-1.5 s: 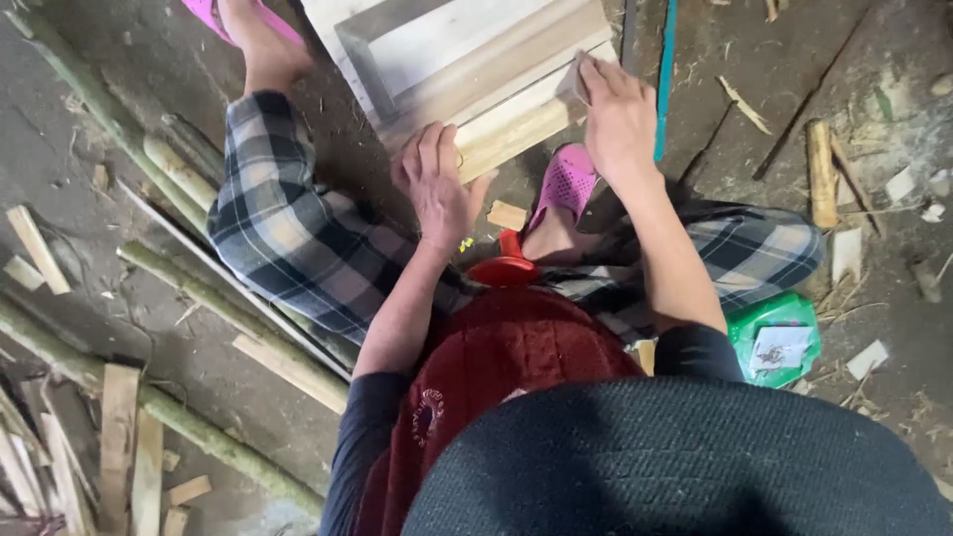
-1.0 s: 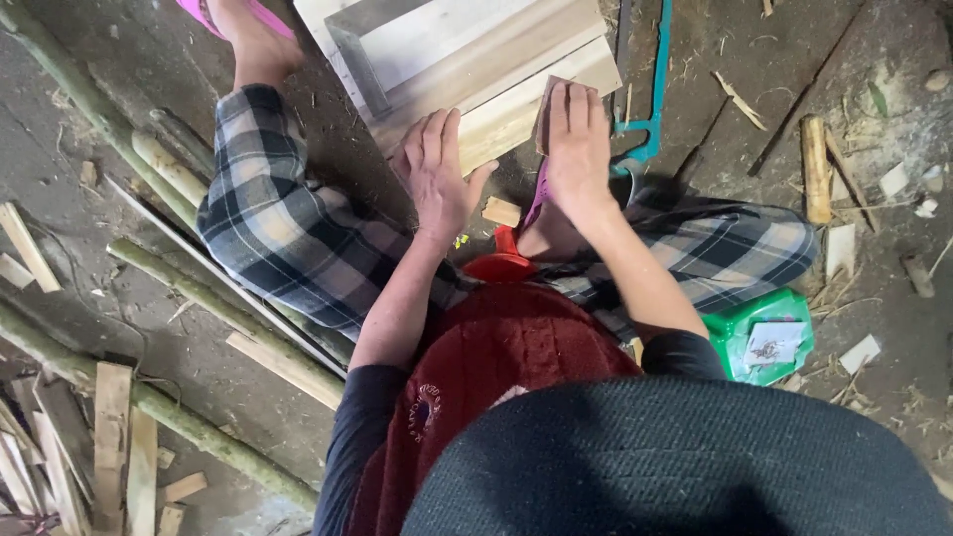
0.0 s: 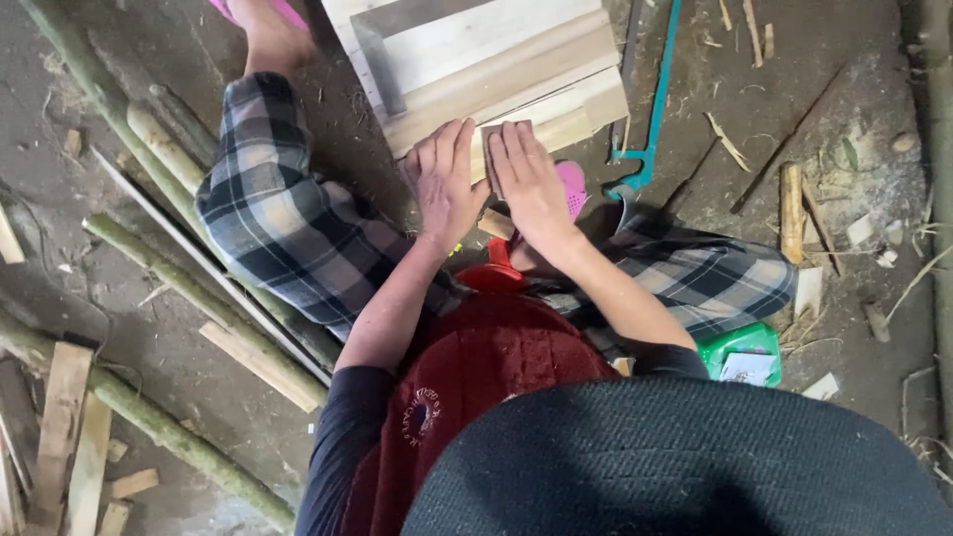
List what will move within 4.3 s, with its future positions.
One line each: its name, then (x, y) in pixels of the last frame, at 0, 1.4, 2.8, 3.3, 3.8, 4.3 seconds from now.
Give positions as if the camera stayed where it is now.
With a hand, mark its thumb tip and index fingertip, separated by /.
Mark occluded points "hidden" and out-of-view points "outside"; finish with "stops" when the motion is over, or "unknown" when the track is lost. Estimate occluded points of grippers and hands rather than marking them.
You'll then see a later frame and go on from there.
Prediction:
brown sandpaper piece: (500, 149) (538, 122) (500, 146) (495, 140) (477, 155) hidden
short pale wooden plank: (482, 149) (455, 164) (464, 132) (424, 93) (406, 98) (462, 138)
left hand: (496, 178)/(472, 121) (507, 180)/(458, 123) (473, 160)/(478, 144) (425, 142)/(415, 119) (408, 143)/(401, 125) (475, 153)/(478, 141)
right hand: (507, 166)/(489, 134) (539, 112)/(539, 101) (496, 166)/(486, 143) (486, 184)/(482, 132) (469, 179)/(465, 143) (511, 222)/(495, 193)

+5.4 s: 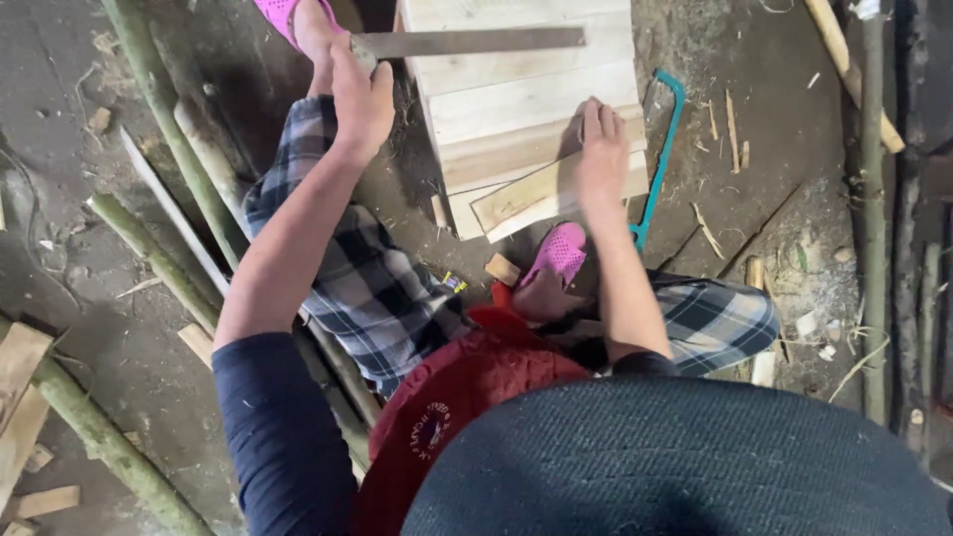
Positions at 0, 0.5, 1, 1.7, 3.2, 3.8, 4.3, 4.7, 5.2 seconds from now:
brown sandpaper piece: (588, 119) (573, 106) (479, 153) (525, 81) hidden outside outside (526, 14) (399, 27)
metal try square: (432, 43) outside (431, 2) (431, 14) (554, 88) (459, 112) (457, 124) (453, 128) (496, 133)
left hand: (382, 67)/(345, 35) (416, 51)/(406, 24) (417, 55)/(408, 28) (417, 56)/(391, 19) (456, 119)/(421, 74) (436, 141)/(401, 90) (441, 145)/(402, 100) stops
right hand: (582, 130)/(586, 98) (562, 121)/(554, 114) (476, 154)/(465, 165) (508, 88)/(512, 69) (429, 68)/(397, 17) (580, 8)/outside (582, 15)/outside (513, 42)/(505, 12) (414, 59)/(382, 32)

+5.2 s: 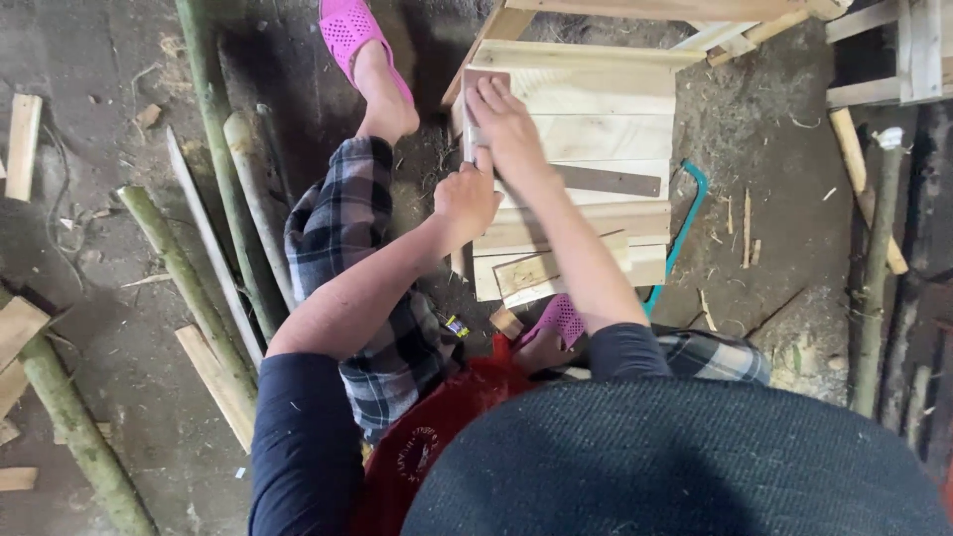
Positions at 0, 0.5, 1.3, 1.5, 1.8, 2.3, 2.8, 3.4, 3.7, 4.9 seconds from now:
brown sandpaper piece: (487, 89) (528, 95) (546, 111) (671, 129) (493, 95) (554, 89) (693, 145) (698, 183) (704, 181) (524, 116)
metal try square: (573, 177) (577, 180) (528, 167) (537, 170) (584, 174) (534, 171) (535, 138) (548, 54) (555, 54) (513, 89)
left hand: (496, 190)/(469, 146) (495, 189)/(468, 143) (500, 193)/(474, 141) (501, 201)/(475, 145) (501, 194)/(479, 145) (506, 194)/(482, 141) (482, 157)/(473, 127) (503, 71)/(490, 41) (510, 84)/(487, 62) (492, 124)/(460, 104)
right hand: (493, 116)/(472, 91) (516, 117)/(509, 86) (554, 138)/(536, 107) (665, 126)/(660, 114) (499, 129)/(483, 106) (546, 120)/(537, 88) (709, 166)/(695, 140) (697, 199)/(696, 175) (698, 195)/(702, 176) (517, 134)/(518, 104)

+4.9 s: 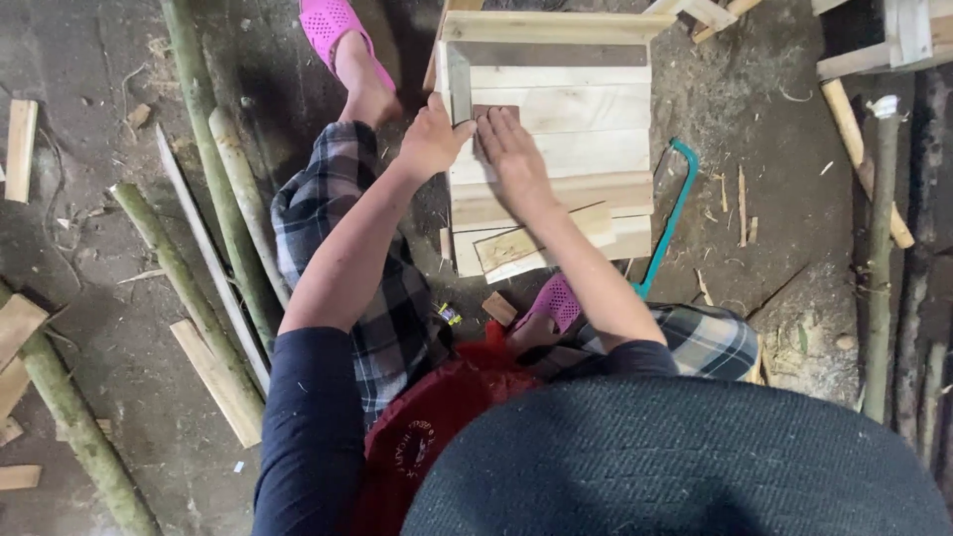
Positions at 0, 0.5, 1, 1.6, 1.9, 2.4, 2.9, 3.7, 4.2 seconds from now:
brown sandpaper piece: (496, 122) (647, 185) (605, 162) (640, 167) (551, 172) (562, 182) (533, 189) (633, 136) (646, 209)
short pale wooden plank: (539, 243) (544, 211) (530, 209) (498, 219) (485, 228) (473, 222) (472, 225) (468, 217) (478, 216)
left hand: (469, 129)/(437, 109) (538, 227)/(522, 175) (535, 243)/(501, 209) (517, 247)/(482, 229) (516, 254)/(467, 236) (510, 249)/(464, 234) (509, 251)/(463, 236) (501, 248)/(458, 231) (503, 249)/(466, 232)
right hand: (490, 141)/(489, 110) (651, 189)/(649, 172) (588, 166)/(593, 150) (630, 176)/(627, 156) (536, 193)/(531, 167) (567, 204)/(551, 180) (535, 210)/(528, 178) (624, 152)/(631, 125) (628, 229)/(647, 199)

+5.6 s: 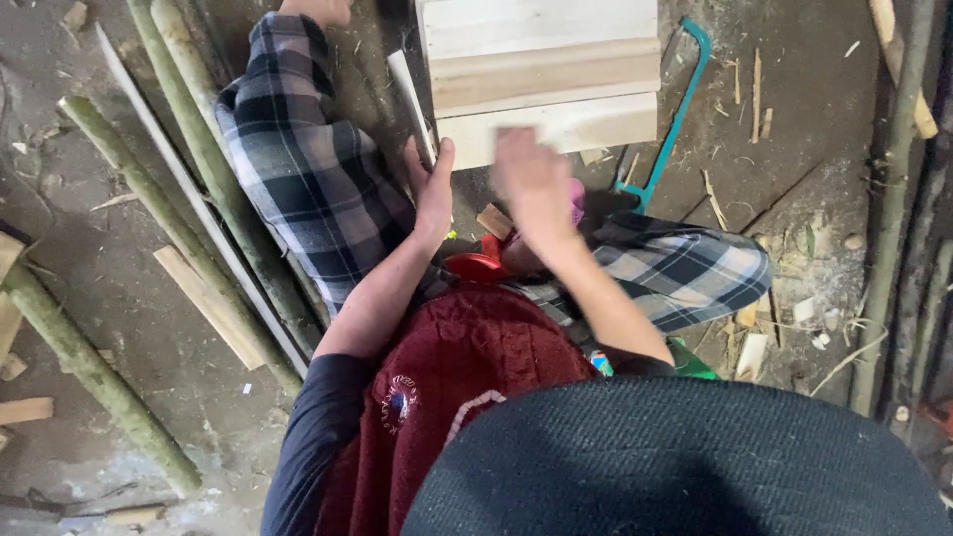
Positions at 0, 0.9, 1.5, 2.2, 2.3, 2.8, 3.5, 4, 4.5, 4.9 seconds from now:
brown sandpaper piece: (515, 144) (571, 136) (606, 104) (636, 145) (649, 155) (644, 112) (607, 144) (634, 86) (533, 99) (451, 84)
short pale wooden plank: (415, 116) (554, 122) (552, 121) (563, 124) (557, 124) (557, 129) (552, 137) (511, 128) (379, 41) (382, 42)
left hand: (449, 139)/(414, 134) (536, 167)/(529, 106) (542, 172)/(529, 112) (550, 173)/(529, 110) (544, 175)/(529, 114) (538, 151)/(532, 129) (538, 173)/(527, 110) (475, 162)/(455, 116) (400, 126)/(359, 101) (407, 129)/(361, 109)
right hand: (527, 157)/(509, 133) (575, 160)/(567, 127) (581, 119)/(586, 95) (627, 160)/(630, 131) (643, 180)/(652, 143) (632, 125)/(627, 99) (596, 154)/(594, 128) (628, 101)/(636, 72) (519, 114)/(514, 81) (449, 83)/(449, 91)

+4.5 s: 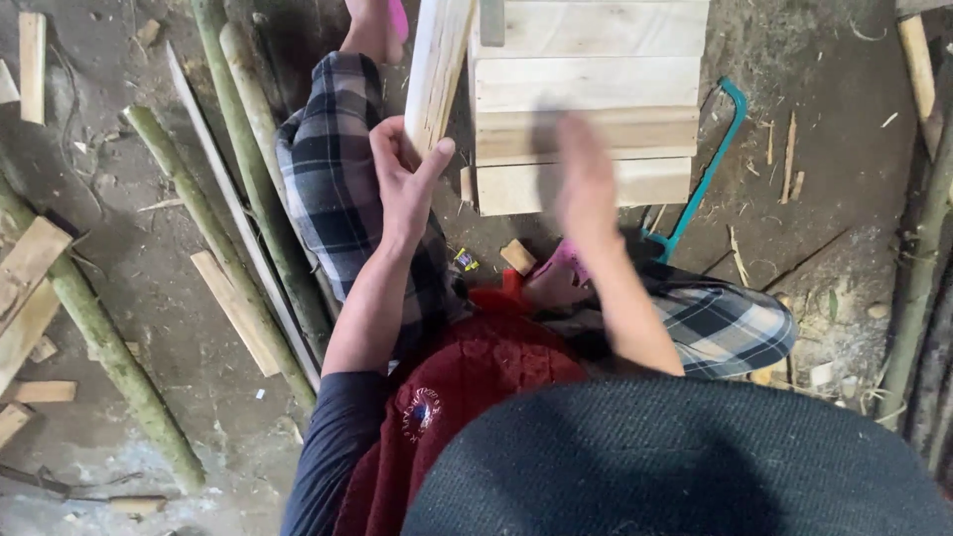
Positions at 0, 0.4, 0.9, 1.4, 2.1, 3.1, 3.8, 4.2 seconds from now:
brown sandpaper piece: (572, 131) (496, 113) (564, 130) (577, 146) (592, 167) (625, 178) (662, 183) (685, 190)
short pale wooden plank: (435, 71) (437, 72) (481, 85) (592, 162) (582, 156) (576, 169) (584, 162) (581, 157)
left hand: (446, 148)/(411, 123) (452, 151)/(411, 130) (484, 160)/(444, 135) (576, 200)/(562, 145) (565, 195)/(564, 138) (559, 202)/(564, 146) (571, 194)/(569, 135) (569, 185)/(567, 125)
right hand: (557, 144)/(555, 114) (494, 112)/(493, 119) (557, 142)/(552, 110) (648, 244)/(644, 215) (610, 176)/(599, 148) (633, 212)/(632, 179) (662, 212)/(668, 179) (682, 208)/(692, 182)

